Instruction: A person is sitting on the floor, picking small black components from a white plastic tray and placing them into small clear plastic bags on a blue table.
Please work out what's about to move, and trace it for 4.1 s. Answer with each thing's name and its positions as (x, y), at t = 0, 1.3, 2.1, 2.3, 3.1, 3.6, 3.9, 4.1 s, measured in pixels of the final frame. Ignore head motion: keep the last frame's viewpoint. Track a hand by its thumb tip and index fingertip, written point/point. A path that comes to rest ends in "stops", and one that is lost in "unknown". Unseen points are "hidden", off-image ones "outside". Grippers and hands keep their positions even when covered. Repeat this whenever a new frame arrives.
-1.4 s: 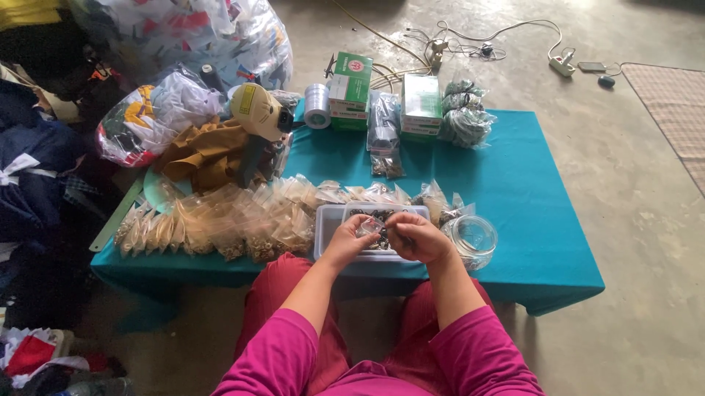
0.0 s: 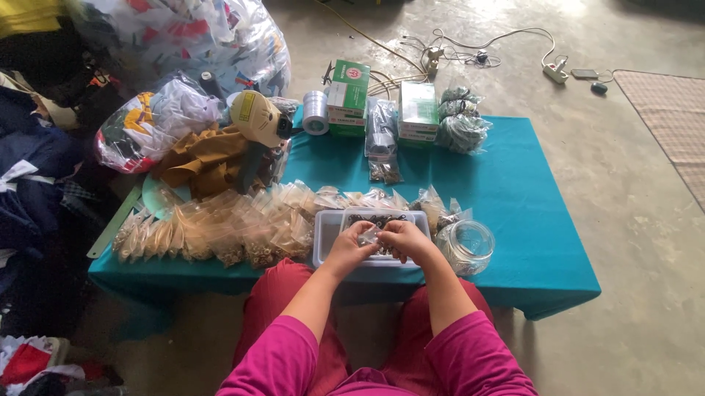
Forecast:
handful of small dark metal components: hidden (392, 224) (381, 221) (383, 220) (386, 220) (388, 220) (435, 215) (429, 207)
left hand: (382, 248)/(376, 227) (380, 237)/(376, 222) (377, 232)/(374, 218) stops
right hand: (379, 236)/(381, 239) (388, 217)/(387, 208) (374, 222)/(370, 214) (378, 212)/(375, 204) (372, 221)/(366, 214) (390, 211)/(384, 201) (435, 218)/(433, 197) (432, 202)/(425, 192)

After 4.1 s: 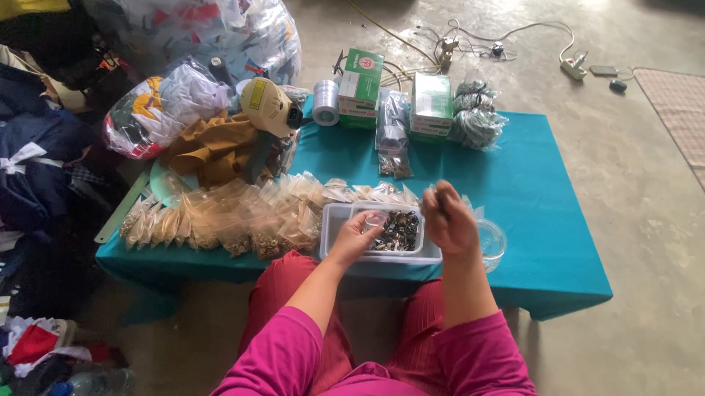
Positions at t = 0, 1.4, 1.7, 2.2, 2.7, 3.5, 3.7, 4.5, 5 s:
handful of small dark metal components: (443, 205) (411, 224) (408, 220) (413, 218) (420, 213) (417, 210) (415, 199) (409, 221) (409, 222)
right hand: (446, 200)/(439, 190) (409, 212)/(409, 200) (406, 208)/(402, 201) (413, 207)/(412, 200) (426, 197)/(417, 198) (422, 203)/(418, 173) (419, 191)/(415, 156) (410, 210)/(408, 198) (405, 211)/(402, 188)

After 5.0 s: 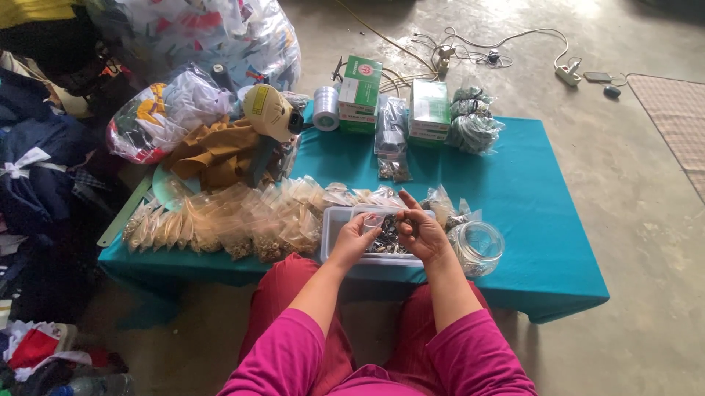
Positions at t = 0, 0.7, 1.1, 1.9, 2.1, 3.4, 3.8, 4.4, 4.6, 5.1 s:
small clear plastic bag: (371, 223) (365, 219) (368, 212) (378, 223) (377, 223) (373, 226) (355, 215) (345, 210) stops
handful of small dark metal components: (408, 224) (427, 213) (404, 218) (389, 206) (388, 206) (389, 238) (392, 233) (398, 224) hidden hidden
left hand: (383, 228)/(379, 212) (375, 225)/(370, 211) (377, 220)/(369, 204) (385, 231)/(380, 213) (386, 232)/(380, 213) (381, 231)/(377, 217) (363, 215)/(362, 205) (357, 213)/(352, 201) stops
right hand: (403, 213)/(401, 192) (427, 204)/(428, 198) (406, 211)/(402, 199) (387, 214)/(378, 208) (388, 217)/(376, 211) (391, 251)/(386, 234) (394, 226)/(392, 215) (405, 226)/(396, 212) (408, 228)/(393, 214) (378, 235)/(378, 228)

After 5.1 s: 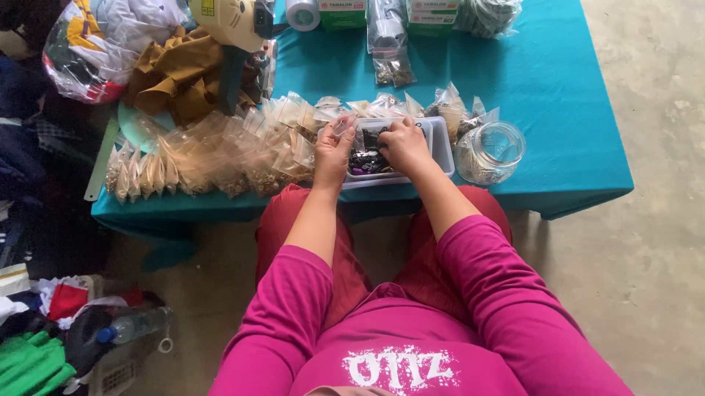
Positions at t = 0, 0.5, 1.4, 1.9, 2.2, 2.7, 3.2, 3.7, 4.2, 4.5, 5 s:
right hand: (382, 151)/(380, 142) (421, 125)/(419, 110) (393, 150)/(393, 146) (409, 124)/(408, 122) (401, 154)/(398, 152) (410, 119)/(410, 119) (399, 162)/(395, 156) (395, 144)/(394, 140) (422, 117)/(417, 109) (410, 150)/(412, 147) (410, 158)/(411, 157)

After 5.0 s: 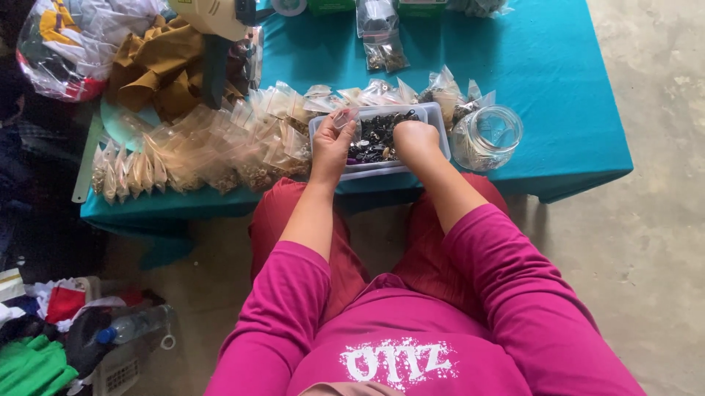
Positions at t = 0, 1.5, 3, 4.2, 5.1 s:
handful of small dark metal components: hidden (405, 134) hidden hidden (418, 127)
right hand: (405, 145)/(406, 144) (397, 123)/(397, 121) (378, 133)/(373, 126) (402, 122)/(400, 118) (407, 104)/(405, 105)

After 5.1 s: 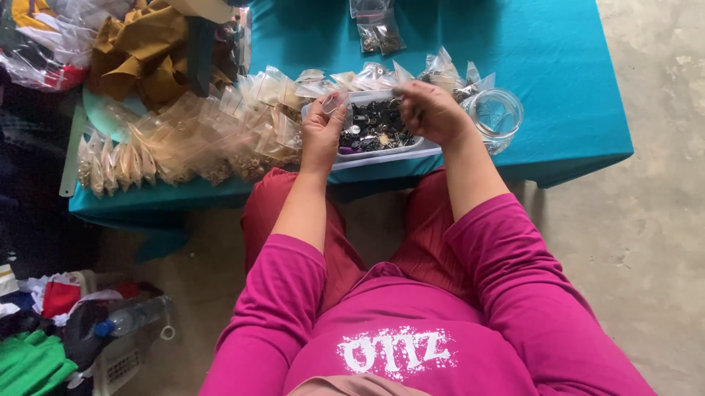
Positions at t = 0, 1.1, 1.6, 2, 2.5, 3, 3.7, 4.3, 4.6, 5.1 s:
small clear plastic bag: (333, 103) (333, 105) (349, 112) (365, 121) stops
handful of small dark metal components: (414, 112) hidden (405, 110) (398, 111) (399, 100) (390, 99) (381, 100) hidden hidden hidden
left hand: (346, 106)/(339, 91) (347, 110)/(342, 93) (359, 117)/(353, 101) (372, 130)/(365, 108) (371, 126)/(365, 105) (375, 130)/(366, 104) (375, 129)/(365, 103) stops
right hand: (402, 88)/(400, 90) (377, 126)/(376, 126) (400, 93)/(396, 92) (403, 98)/(396, 95) (402, 97)/(401, 80) (384, 106)/(380, 88) (380, 108)/(369, 96) (381, 107)/(364, 95) (382, 102)/(361, 91) (395, 110)/(368, 109)

